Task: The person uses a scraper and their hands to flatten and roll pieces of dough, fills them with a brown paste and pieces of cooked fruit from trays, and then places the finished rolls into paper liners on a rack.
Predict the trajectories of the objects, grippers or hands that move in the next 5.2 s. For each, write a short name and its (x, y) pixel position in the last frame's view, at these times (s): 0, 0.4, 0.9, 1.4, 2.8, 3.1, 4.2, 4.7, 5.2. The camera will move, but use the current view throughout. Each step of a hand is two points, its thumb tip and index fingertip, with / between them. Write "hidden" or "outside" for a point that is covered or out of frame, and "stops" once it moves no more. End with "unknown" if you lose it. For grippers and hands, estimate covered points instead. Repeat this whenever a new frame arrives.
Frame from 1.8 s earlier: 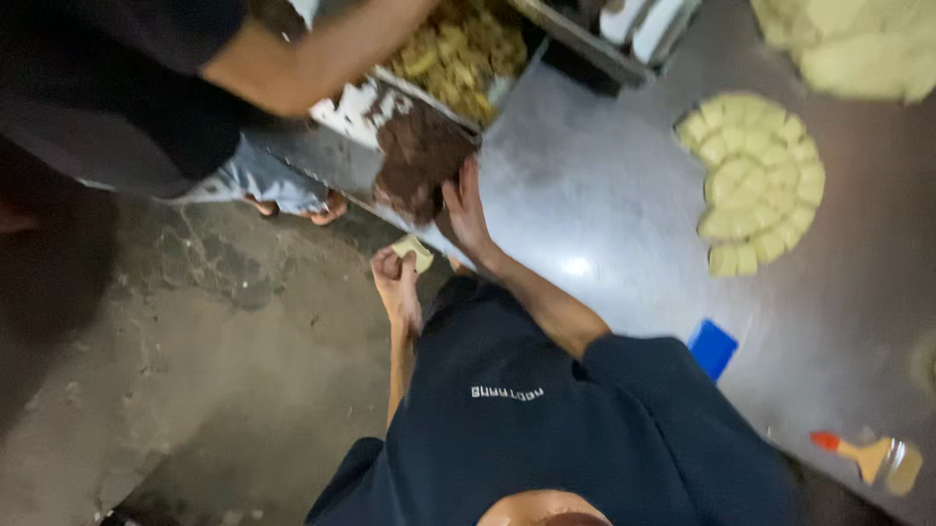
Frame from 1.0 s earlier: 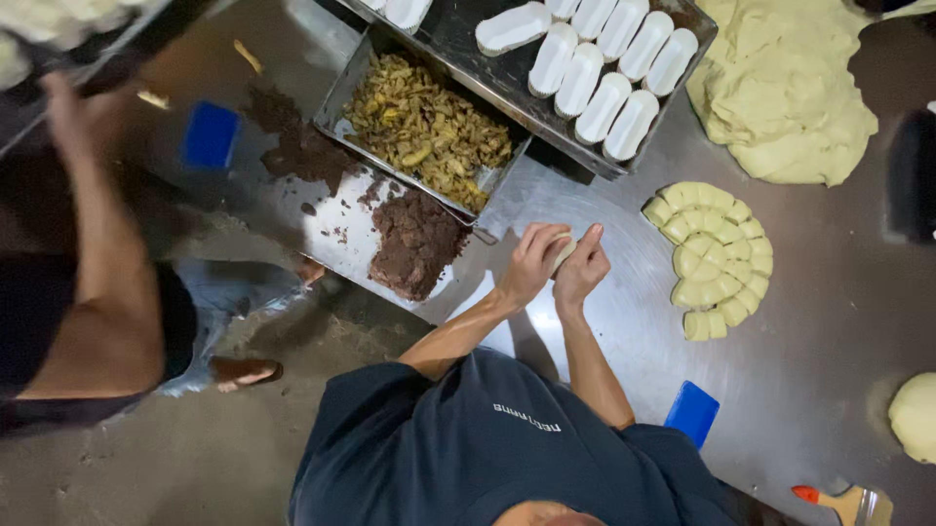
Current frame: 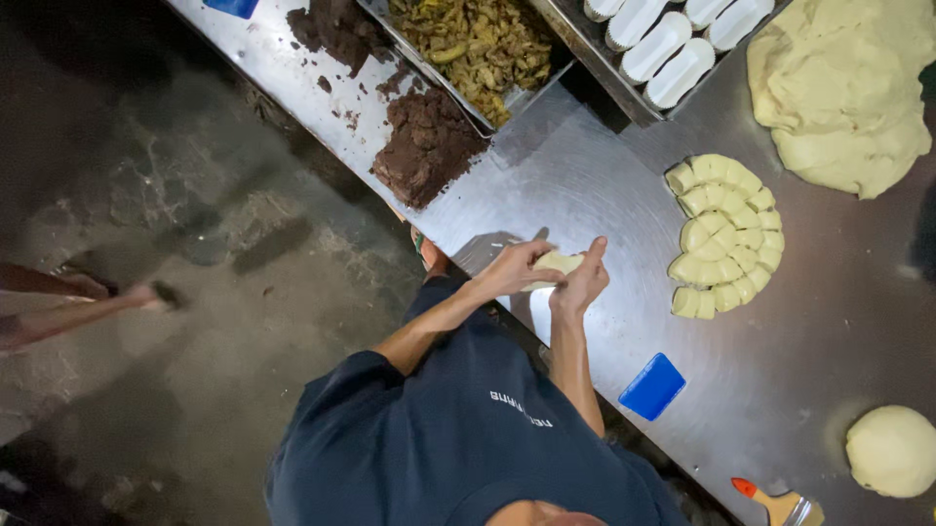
pale dough piece: (553, 269) (531, 244) (782, 367) (536, 207) (521, 197) (518, 186) stops
small lump of brown paste: hidden hidden hidden hidden hidden hidden (431, 82) (427, 97) (535, 180)
left hand: (557, 273)/(552, 255) (539, 235)/(533, 227) (501, 209)/(504, 198) (510, 246)/(520, 218) (508, 255)/(521, 221) (505, 255)/(511, 232) (487, 235)/(499, 219) (487, 232)/(499, 212) (483, 220)/(494, 208)
right hand: (600, 245)/(575, 262) (575, 247)/(553, 245) (631, 285)/(674, 272) (516, 247)/(532, 224) (515, 256)/(529, 229) (484, 209)/(484, 190) (446, 101)/(440, 93) (437, 111)/(437, 97) (544, 196)/(542, 187)

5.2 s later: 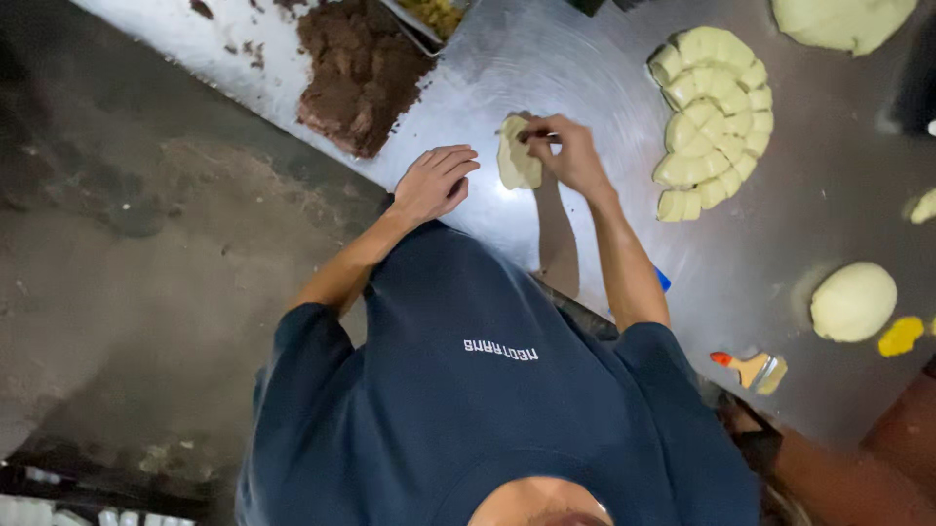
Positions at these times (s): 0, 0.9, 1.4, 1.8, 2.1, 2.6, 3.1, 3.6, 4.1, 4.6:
pale dough piece: (516, 153) (515, 163) (503, 147) (501, 153) (535, 161) stops
blue plastic scraper: (661, 279) (661, 279) (661, 279) (661, 279) (661, 279) (661, 279) (661, 279) (661, 279) (701, 264) (674, 188)
strip of cooked fruit: hidden hidden hidden hidden hidden outside (519, 94) (564, 176) (634, 173) (608, 203)
left hand: (464, 182)/(474, 165) (496, 187)/(504, 169) (497, 159)/(497, 155) (467, 220)/(480, 189) (448, 202)/(458, 185) (450, 218)/(457, 198) (478, 166)/(474, 133) (558, 184)/(559, 167) (612, 193)/(621, 169) (603, 210)/(614, 193)
right hand: (528, 140)/(525, 128) (540, 171)/(524, 141) (511, 176)/(513, 165) (517, 233)/(512, 199) (516, 186)/(511, 166) outside (539, 98)/(528, 96) (615, 224)/(642, 212) (654, 257)/(675, 263) (651, 187)/(658, 192)

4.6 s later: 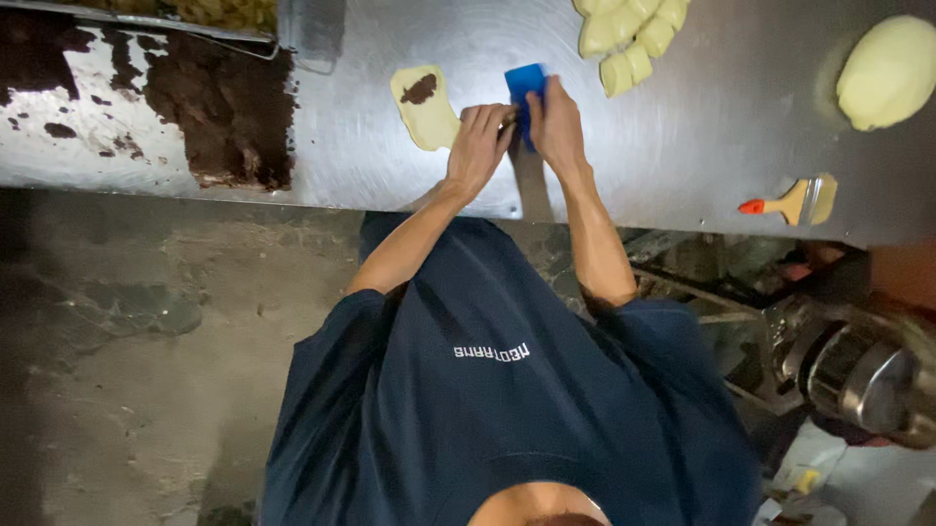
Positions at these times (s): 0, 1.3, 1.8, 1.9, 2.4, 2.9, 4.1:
pale dough piece: (424, 108) (424, 108) (424, 108) (424, 108) (401, 105) (396, 92) (386, 73)
blue plastic scraper: (526, 94) (539, 120) stops
strip of cooked fruit: (506, 124) (503, 92) (390, 61) (365, 66) (378, 75) hidden hidden
left hand: (506, 133)/(506, 110) (447, 156)/(464, 143) (172, 24)/(162, 2) (247, 32)/(241, 11) (391, 92)/(363, 49) (377, 73)/(369, 55) (388, 159)/(382, 128)
right hand: (540, 84)/(551, 86) (506, 105)/(505, 85) (400, 72)/(393, 51) (383, 79)/(369, 59) (391, 87)/(380, 69) (392, 67)/(376, 49) (438, 143)/(411, 110)

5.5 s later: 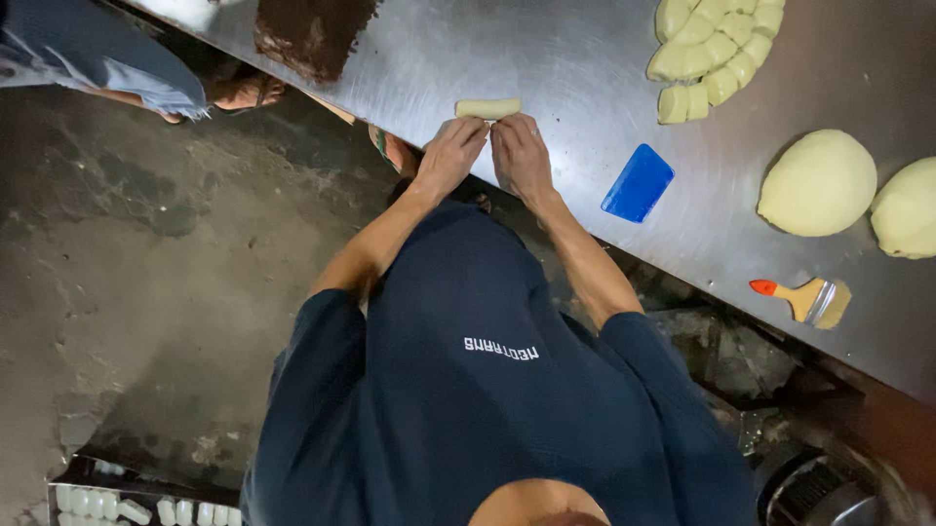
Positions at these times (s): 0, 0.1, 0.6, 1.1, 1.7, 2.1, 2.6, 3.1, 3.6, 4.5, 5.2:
pale dough piece: (487, 108) (486, 110) (492, 120) (487, 137) (509, 129) (519, 125) (518, 103) (536, 94) (594, 96) outside outside
blue plastic scraper: (638, 184) (638, 184) (638, 184) (638, 184) (579, 159) (546, 98) (540, 79) (582, 97) (631, 184) (631, 184) (634, 79)
left hand: (483, 142)/(487, 130) (483, 143)/(485, 130) (489, 146)/(476, 91) (482, 153)/(491, 121) (502, 152)/(506, 110) (511, 146)/(514, 112) (507, 128)/(506, 100) (510, 109)/(506, 78) (586, 118)/(601, 66) (530, 67)/(532, 23) outside
right hand: (497, 135)/(496, 125) (498, 137)/(497, 124) (520, 86)/(523, 65) (567, 132)/(595, 107) (581, 157)/(596, 156) (549, 90)/(562, 93) (538, 71)/(549, 69) (585, 85)/(593, 85) (623, 98)/(610, 93) outside (630, 83)/(639, 68)

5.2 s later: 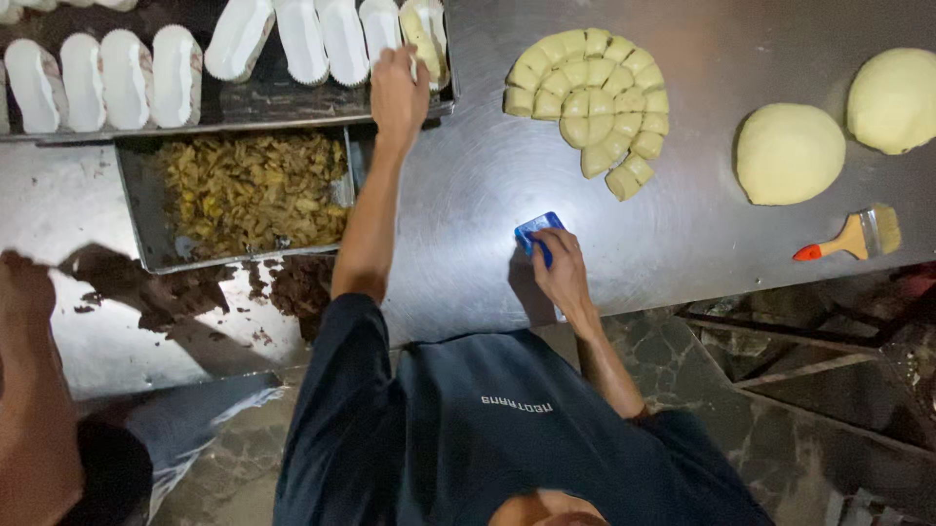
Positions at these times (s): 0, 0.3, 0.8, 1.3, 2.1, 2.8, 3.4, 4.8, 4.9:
pale dough piece: (421, 37) (426, 42) (428, 29) (427, 30) (401, 99) stops
blue plastic scraper: (538, 237) (547, 242) (547, 242) (547, 242) (578, 261) (587, 267) (571, 322) stops
pale dough piece: (622, 184) (622, 184) hidden hidden (559, 196) (510, 231) (420, 354) (429, 353) (442, 343)
white paper liner: (424, 39) (435, 43) (446, 32) (438, 33) (401, 102) stops
left hand: (419, 61)/(412, 50) (438, 79)/(429, 75) (461, 72)/(451, 65) (450, 75)/(447, 70) (567, 200)/(563, 190) (499, 229)/(486, 217) (407, 304)/(423, 289) (446, 287)/(445, 292) (451, 292)/(446, 294)
right hand: (535, 245)/(536, 232) (457, 119)/(450, 103) (435, 31)/(443, 5) outside (569, 292)/(573, 271) (572, 295)/(574, 274) (448, 302)/(439, 296) (483, 254)/(487, 286) (484, 234)/(492, 268)

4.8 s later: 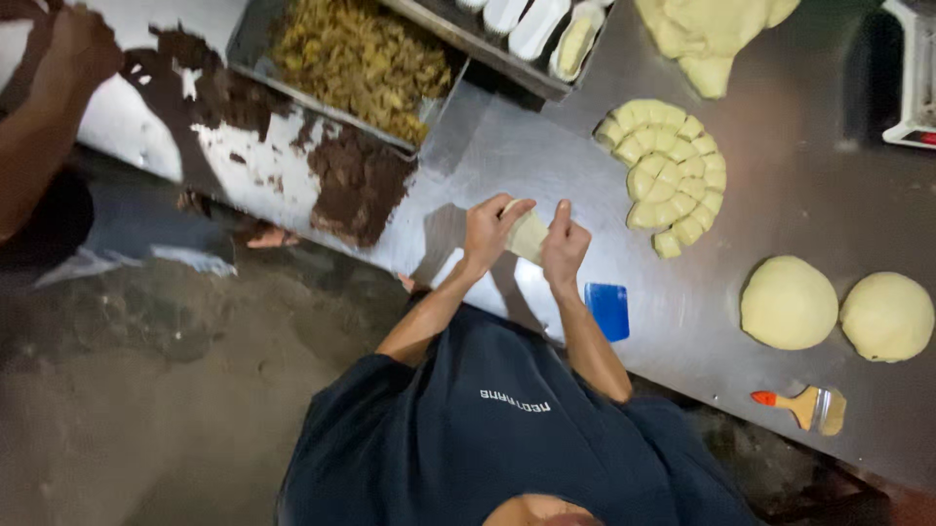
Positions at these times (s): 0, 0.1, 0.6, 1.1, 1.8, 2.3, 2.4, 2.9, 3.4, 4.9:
pale dough piece: (526, 234) (533, 237) (815, 181) (517, 192) (506, 180) (496, 178) (487, 179) (487, 179) (487, 179) (498, 181)
small lump of brown paste: hidden hidden hidden hidden hidden hidden hidden (379, 211) (434, 175) (496, 180)
left hand: (530, 211)/(523, 218) (526, 221)/(517, 224) (437, 202)/(456, 201) (501, 245)/(503, 209) (495, 247)/(499, 209) (496, 238)/(497, 199) (493, 244)/(498, 205) (499, 250)/(508, 218) (493, 251)/(489, 226) (489, 212)/(493, 204)
right hand: (570, 202)/(551, 236) (573, 191)/(559, 226) (698, 197)/(721, 190) (504, 236)/(514, 203) (498, 238)/(507, 204) (496, 233)/(497, 201) (476, 238)/(468, 206) (383, 218)/(373, 198) (443, 179)/(435, 168) (497, 229)/(502, 208)

